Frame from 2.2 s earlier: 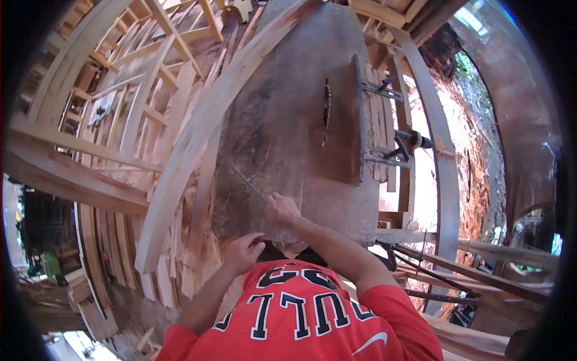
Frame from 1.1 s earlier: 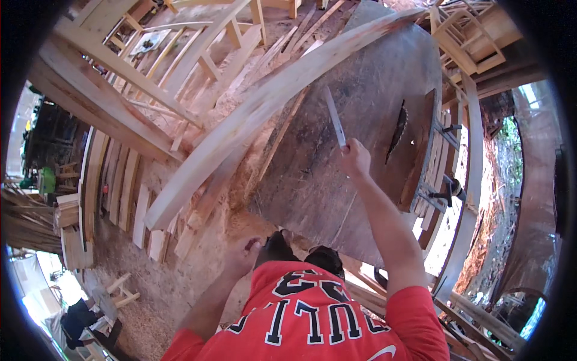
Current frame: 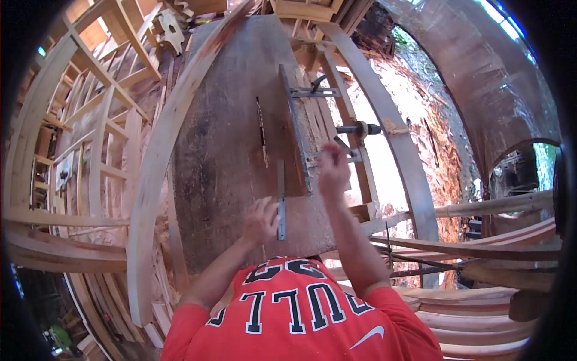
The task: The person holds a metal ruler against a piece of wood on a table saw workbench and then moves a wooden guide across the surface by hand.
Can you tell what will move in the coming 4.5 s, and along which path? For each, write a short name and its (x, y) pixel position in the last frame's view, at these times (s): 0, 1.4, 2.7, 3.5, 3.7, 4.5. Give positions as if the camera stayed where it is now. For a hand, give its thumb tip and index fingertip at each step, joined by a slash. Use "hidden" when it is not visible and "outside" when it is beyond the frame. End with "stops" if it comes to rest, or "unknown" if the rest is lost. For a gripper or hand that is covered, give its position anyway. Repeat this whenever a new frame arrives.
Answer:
metal ruler: (281, 200) (270, 190) (269, 192) hidden hidden (269, 191)
saw shaft with drill chuck: (361, 129) (366, 132) (369, 133) (370, 133) (373, 132) (367, 132)
left hand: (277, 217)/(275, 207) (275, 206)/(273, 185) (274, 204)/(273, 185) unknown
right hand: (326, 152)/(325, 147) (345, 137)/(347, 129) (340, 135)/(346, 123) (341, 129)/(343, 115) (348, 130)/(348, 119) (338, 139)/(342, 124)

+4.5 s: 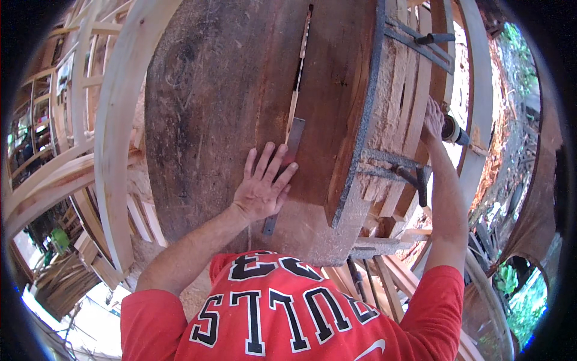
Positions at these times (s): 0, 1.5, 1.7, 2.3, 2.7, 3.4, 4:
right hand: (411, 110)/(426, 93) (425, 108)/(430, 97) (415, 107)/(424, 94) (416, 102)/(429, 87) (418, 96)/(430, 80) (413, 115)/(426, 97) (417, 104)/(429, 86)

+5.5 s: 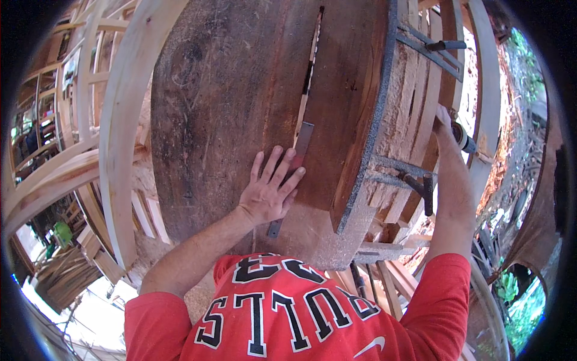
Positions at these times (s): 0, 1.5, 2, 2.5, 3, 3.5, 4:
metal ruler: (290, 180) (291, 180) (292, 180) (290, 179) (288, 179) (278, 172) (275, 167)
left hand: (292, 192)/(301, 169) (292, 192)/(302, 168) (293, 192)/(304, 167) (292, 192)/(301, 168) (289, 192)/(298, 168) (279, 182)/(277, 163) (280, 167)/(283, 153)

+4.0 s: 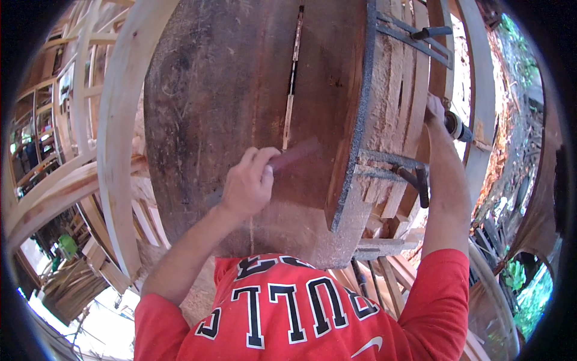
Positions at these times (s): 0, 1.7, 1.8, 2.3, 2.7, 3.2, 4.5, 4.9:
metal ruler: (266, 169) (244, 134) (244, 134) (242, 132) (246, 130) (245, 125) stops
metal T-handle clamp screw: (422, 187) (422, 187) (422, 187) (422, 187) (422, 187) (422, 187) (424, 166) (424, 172)
left hand: (271, 169)/(272, 155) (267, 145)/(274, 126) (267, 145)/(275, 126) (267, 144)/(278, 126) (270, 141)/(280, 123) (271, 135)/(281, 117) (264, 137)/(274, 120) (271, 138)/(278, 121)
right hand: (415, 95)/(418, 93) (412, 103)/(414, 97) (412, 103)/(414, 98) (414, 101)/(416, 97) (440, 92)/(438, 88) (433, 121)/(430, 119) (418, 127)/(412, 132) (415, 149)/(418, 144)

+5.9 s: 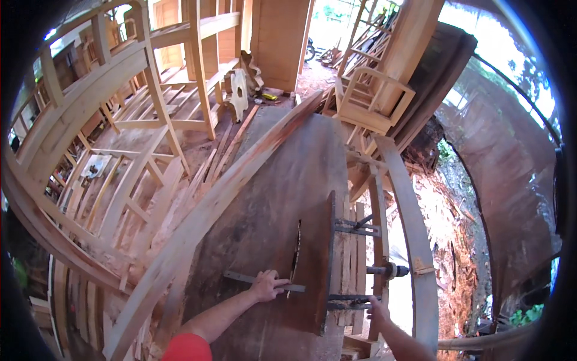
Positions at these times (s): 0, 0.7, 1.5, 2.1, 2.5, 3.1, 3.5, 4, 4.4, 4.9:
right hand: (370, 298)/(371, 303) (363, 294)/(358, 285) (355, 216)/(354, 223) (366, 223)/(368, 221) (356, 222)/(358, 221) (367, 221)/(371, 218) (359, 219)/(359, 218) (364, 300)/(381, 303) (353, 292)/(355, 293) (322, 262)/(331, 255)

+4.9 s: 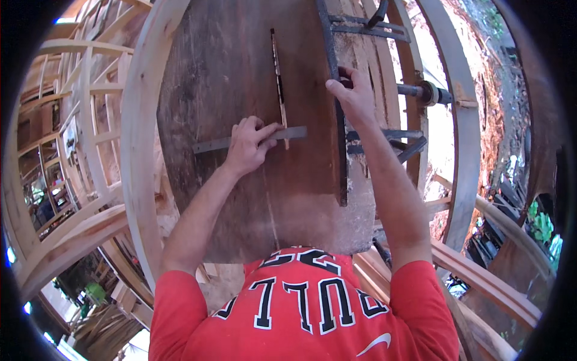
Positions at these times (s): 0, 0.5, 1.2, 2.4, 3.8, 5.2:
wooden saw guide fence: (334, 92) (334, 92) (334, 91) (315, 93) (306, 94) (310, 95)
right hand: (327, 82)/(339, 69) (325, 85)/(337, 59) (324, 84)/(333, 57) (306, 86)/(309, 57) (295, 87)/(305, 56) (339, 123)/(344, 143)

